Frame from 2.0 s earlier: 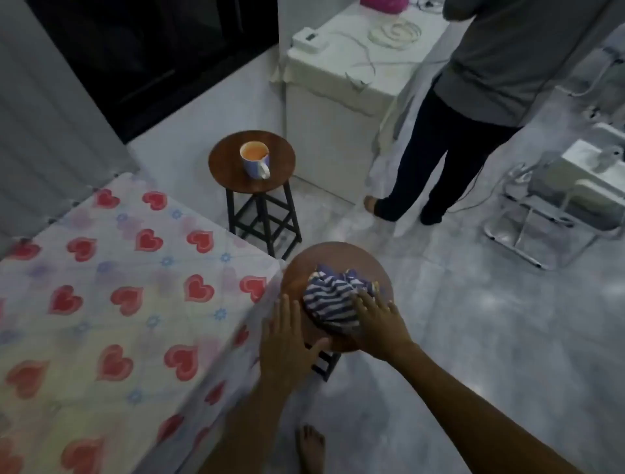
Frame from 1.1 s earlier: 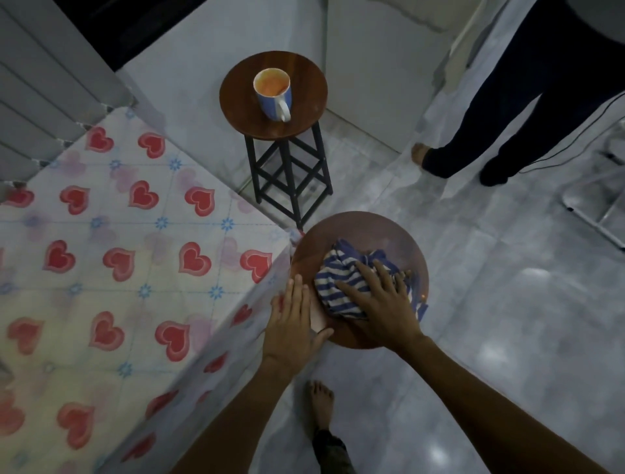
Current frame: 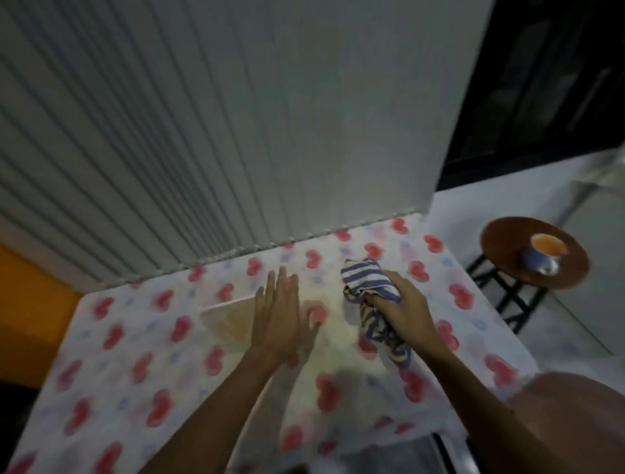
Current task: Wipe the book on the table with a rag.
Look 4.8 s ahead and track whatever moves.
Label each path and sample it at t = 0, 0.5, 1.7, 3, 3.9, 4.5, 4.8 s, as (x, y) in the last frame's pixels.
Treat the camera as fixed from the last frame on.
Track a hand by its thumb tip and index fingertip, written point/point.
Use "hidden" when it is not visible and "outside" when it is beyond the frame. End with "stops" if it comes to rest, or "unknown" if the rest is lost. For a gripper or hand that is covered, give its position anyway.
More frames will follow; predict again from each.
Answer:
blue and white striped rag: (373, 298) (291, 296) (252, 340) (273, 335) (263, 326) (278, 342) (269, 307)
cream spiral-bound book: (234, 324) (286, 308) (301, 337) (302, 343) (296, 341) (298, 342) (297, 357)
left hand: (307, 305)/(293, 277) (237, 283)/(236, 291) (248, 364)/(234, 320) (250, 372)/(234, 319) stops
right hand: (370, 296)/(365, 278) (296, 291)/(283, 274) (248, 366)/(252, 344) (269, 362)/(267, 340) (247, 352)/(251, 331) (272, 374)/(268, 348) (257, 324)/(258, 301)

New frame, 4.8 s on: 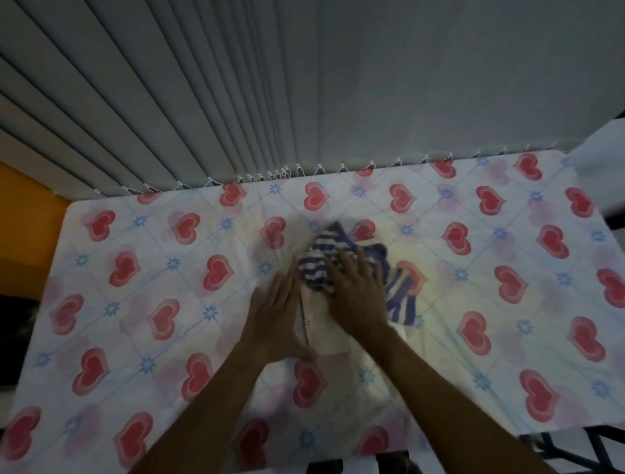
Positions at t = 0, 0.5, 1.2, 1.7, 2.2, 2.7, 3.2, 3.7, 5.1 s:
blue and white striped rag: (347, 266) (359, 268) (344, 280) (349, 275) (360, 303) (356, 317) (336, 290) (378, 332) outside
cream spiral-bound book: (340, 303) (335, 300) (338, 298) (339, 299) (342, 290) (344, 285) (344, 286) (342, 286) (333, 289)
left hand: (322, 357)/(296, 274) (321, 357)/(293, 272) (322, 360)/(296, 274) (320, 357)/(294, 273) (322, 358)/(295, 273) (322, 356)/(295, 275) (321, 346)/(297, 275) (322, 359)/(291, 271) outside
right hand: (329, 288)/(329, 255) (340, 284)/(342, 253) (327, 304)/(327, 274) (336, 291)/(339, 263) (361, 329)/(354, 297) (356, 343)/(346, 310) (318, 318)/(320, 284) (383, 353)/(363, 317) outside

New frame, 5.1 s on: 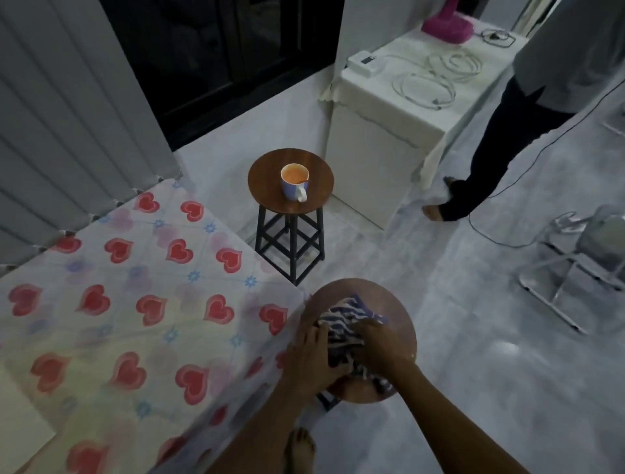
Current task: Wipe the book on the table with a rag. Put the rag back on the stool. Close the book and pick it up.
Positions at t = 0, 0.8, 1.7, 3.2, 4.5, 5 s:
blue and white striped rag: (350, 327) (363, 301) (363, 301) (363, 301) (363, 301) hidden
cream spiral-bound book: (18, 430) (18, 430) (25, 422) outside outside outside
left hand: (352, 362)/(324, 318) (113, 375)/(75, 370) outside outside outside outside
right hand: (350, 344)/(348, 324) (98, 357)/(98, 338) outside outside outside outside

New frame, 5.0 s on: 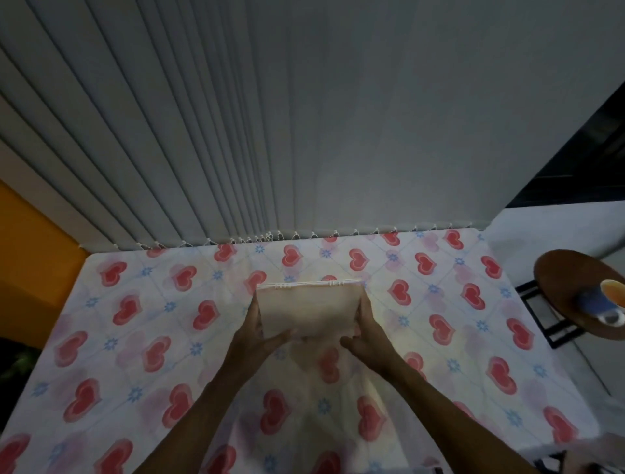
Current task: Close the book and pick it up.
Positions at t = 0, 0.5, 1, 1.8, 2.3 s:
cream spiral-bound book: (310, 309) (297, 223) (300, 221) (296, 227) (296, 231)
left hand: (297, 331)/(268, 288) (287, 236)/(266, 219) (284, 227)/(260, 210) (284, 232)/(260, 220) (286, 236)/(261, 223)
right hand: (326, 327)/(348, 281) (317, 242)/(326, 205) (318, 247)/(334, 214) (311, 248)/(325, 216) (320, 248)/(341, 218)

